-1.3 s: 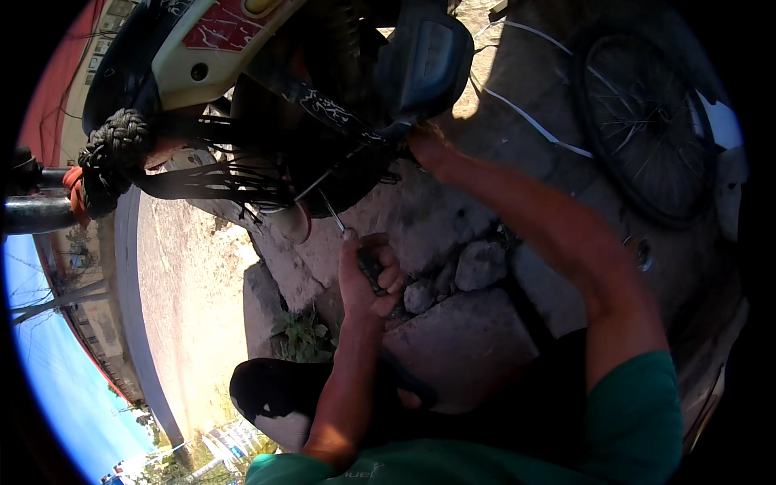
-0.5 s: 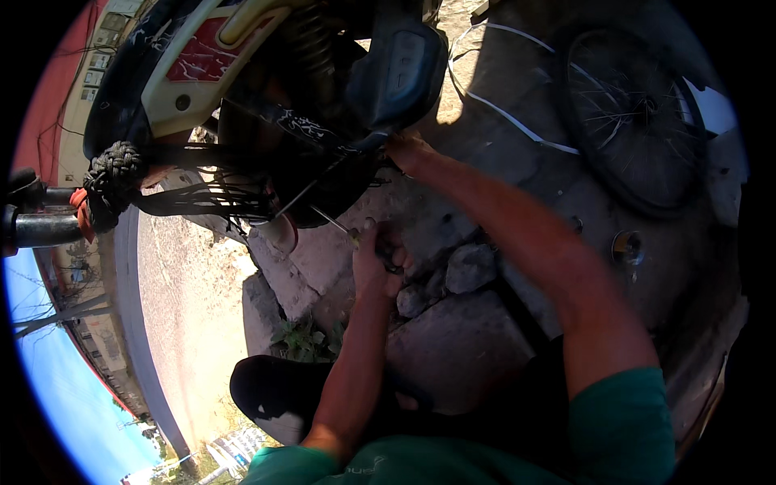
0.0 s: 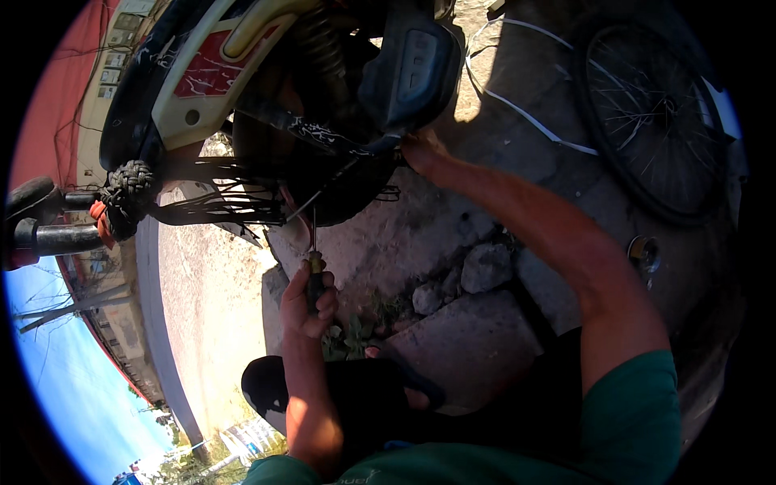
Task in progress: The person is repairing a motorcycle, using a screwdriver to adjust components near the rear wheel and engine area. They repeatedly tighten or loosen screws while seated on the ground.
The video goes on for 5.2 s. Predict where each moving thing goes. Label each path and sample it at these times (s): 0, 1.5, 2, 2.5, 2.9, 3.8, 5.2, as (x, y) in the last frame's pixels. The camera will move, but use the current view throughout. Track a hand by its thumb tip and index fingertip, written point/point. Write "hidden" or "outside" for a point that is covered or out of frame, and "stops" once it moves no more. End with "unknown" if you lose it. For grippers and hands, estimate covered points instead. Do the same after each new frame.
yellow and black handled screwdriver: (314, 259) (383, 207) (411, 227) (435, 245) (395, 277) (435, 280) (422, 271)
left hand: (299, 263)/(315, 259) (380, 201)/(398, 187) (409, 172)/(401, 166) (444, 255)/(440, 243) (395, 293)/(403, 273) (421, 294)/(435, 276) (409, 283)/(423, 266)
right hand: (400, 143)/(396, 142) (405, 145)/(407, 137) (401, 137)/(398, 129) (385, 133)/(385, 130) (386, 126)/(397, 124) (425, 174)/(432, 165) (446, 174)/(448, 168)

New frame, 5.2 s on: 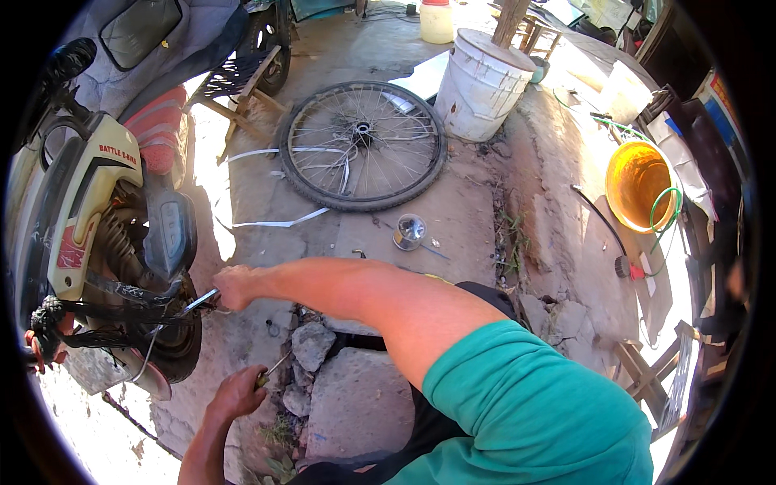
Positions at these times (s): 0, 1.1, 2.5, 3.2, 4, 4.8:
yellow and black handled screwdriver: (264, 377) (259, 378) (257, 384) (396, 322) (284, 328) (270, 345)
left hand: (263, 391)/(263, 373) (261, 392)/(258, 371) (260, 397)/(258, 379) (365, 359)/(379, 290) (291, 354)/(278, 330) (267, 372)/(258, 350)
right hand: (231, 299)/(232, 296) (231, 298)/(232, 296) (230, 298)/(230, 299) (233, 301)/(231, 301) (229, 298)/(227, 298) (219, 288)/(222, 285)

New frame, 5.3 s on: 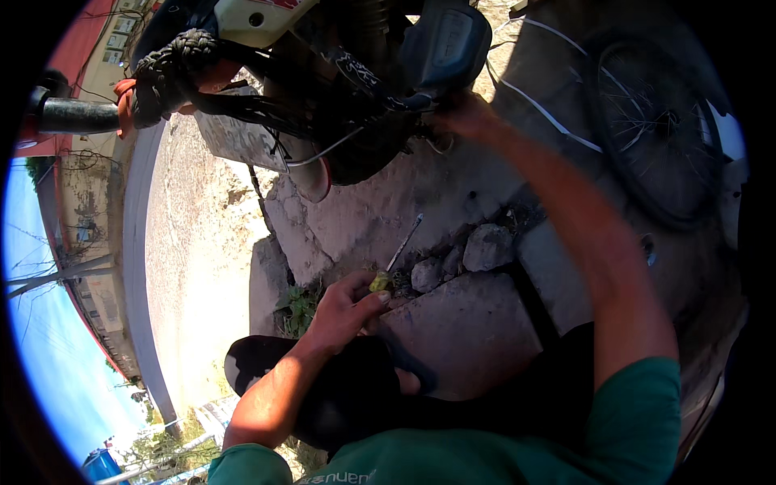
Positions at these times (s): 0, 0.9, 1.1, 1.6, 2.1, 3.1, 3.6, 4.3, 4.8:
yellow and black handled screwdriver: (384, 278) (333, 247) (330, 240) (318, 230) (334, 240) (365, 214) (359, 207) (374, 192) (401, 167)
left hand: (380, 296)/(380, 283) (334, 254)/(343, 251) (331, 247)/(342, 244) (318, 236)/(329, 234) (329, 244)/(342, 244) (373, 212)/(387, 208) (364, 210)/(374, 209) (385, 186)/(396, 189) (416, 142)/(429, 139)
right hand: (427, 117)/(430, 109) (421, 104)/(416, 89) (422, 90)/(425, 82) (427, 101)/(434, 82) (425, 108)/(421, 94) (414, 116)/(414, 87) (419, 126)/(415, 91) (423, 129)/(416, 96) (423, 123)/(421, 98)

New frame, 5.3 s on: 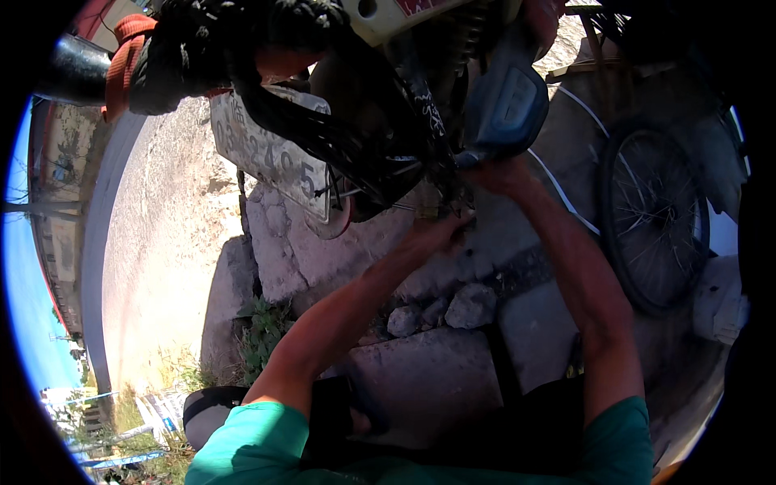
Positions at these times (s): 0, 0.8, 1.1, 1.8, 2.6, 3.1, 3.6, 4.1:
yellow and black handled screwdriver: (427, 212) (411, 235) (410, 238) (399, 234) (409, 223) (414, 223) (409, 218) (380, 215)
flat metal tire lever: hidden hidden hidden (436, 174) (405, 258) (395, 253) (442, 179) (436, 156)
left hand: (466, 208)/(463, 222) (447, 240)/(439, 247) (450, 251)/(448, 250) (433, 242)/(425, 246) (446, 222)/(440, 229) (450, 226)/(446, 225) (448, 223)/(441, 224) (409, 221)/(394, 224)
right hand: (451, 175)/(455, 145) (451, 175)/(450, 153) (445, 180)/(449, 155) (446, 192)/(450, 181) (423, 290)/(421, 304) (403, 281)/(406, 282) (469, 202)/(485, 183) (453, 168)/(460, 145)

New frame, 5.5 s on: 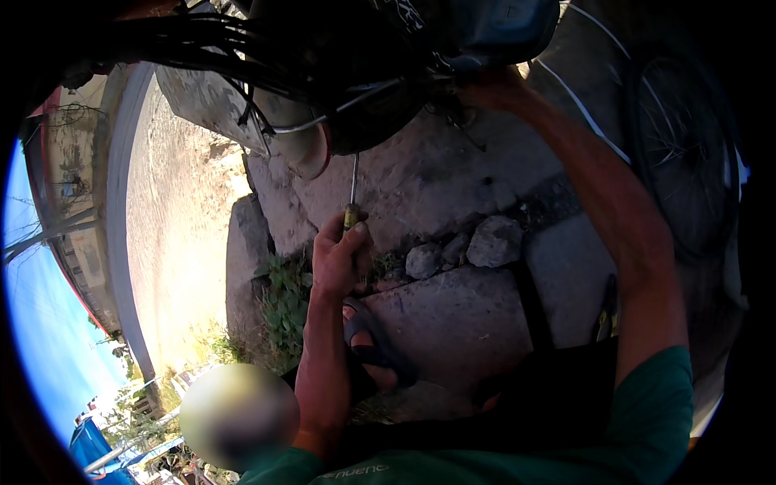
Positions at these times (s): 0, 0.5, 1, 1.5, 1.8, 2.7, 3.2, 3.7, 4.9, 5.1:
yellow and black handled screwdriver: (352, 215) (365, 201) (382, 191) (379, 192) (401, 182) (367, 201) (364, 181) (373, 170) (427, 125) (410, 134)
left hand: (360, 225)/(363, 216) (369, 204)/(376, 201) (390, 195)/(398, 194) (388, 196)/(396, 194) (418, 180)/(422, 183) (375, 197)/(385, 198) (360, 189)/(375, 190) (390, 168)/(400, 171) (466, 123)/(459, 128) (443, 132)/(425, 132)

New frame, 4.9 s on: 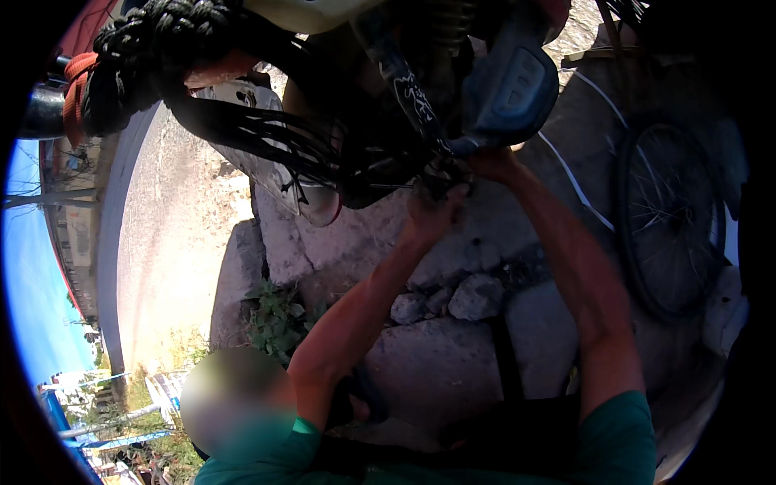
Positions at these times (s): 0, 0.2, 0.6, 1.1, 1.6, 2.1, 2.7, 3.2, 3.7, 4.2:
yellow and black handled screwdriver: (427, 186) (410, 190) (399, 226) (380, 243) (338, 298) (360, 269) (371, 267) (352, 249) (330, 243) (361, 241)
left hand: (462, 188)/(455, 192) (440, 192)/(425, 190) (426, 221)/(430, 217) (386, 232)/(390, 248) (368, 293)/(369, 313) (384, 269)/(386, 276) (384, 268)/(390, 274) (353, 254)/(361, 254) (321, 242)/(339, 247) (361, 243)/(375, 245)
right hand: (455, 159)/(454, 143) (454, 155)/(452, 138) (453, 153)/(450, 133) (444, 159)/(445, 132) (447, 151)/(452, 133) (460, 156)/(474, 133) (473, 171)/(487, 146) (466, 164)/(484, 138) (472, 155)/(479, 122) (480, 171)/(473, 154)

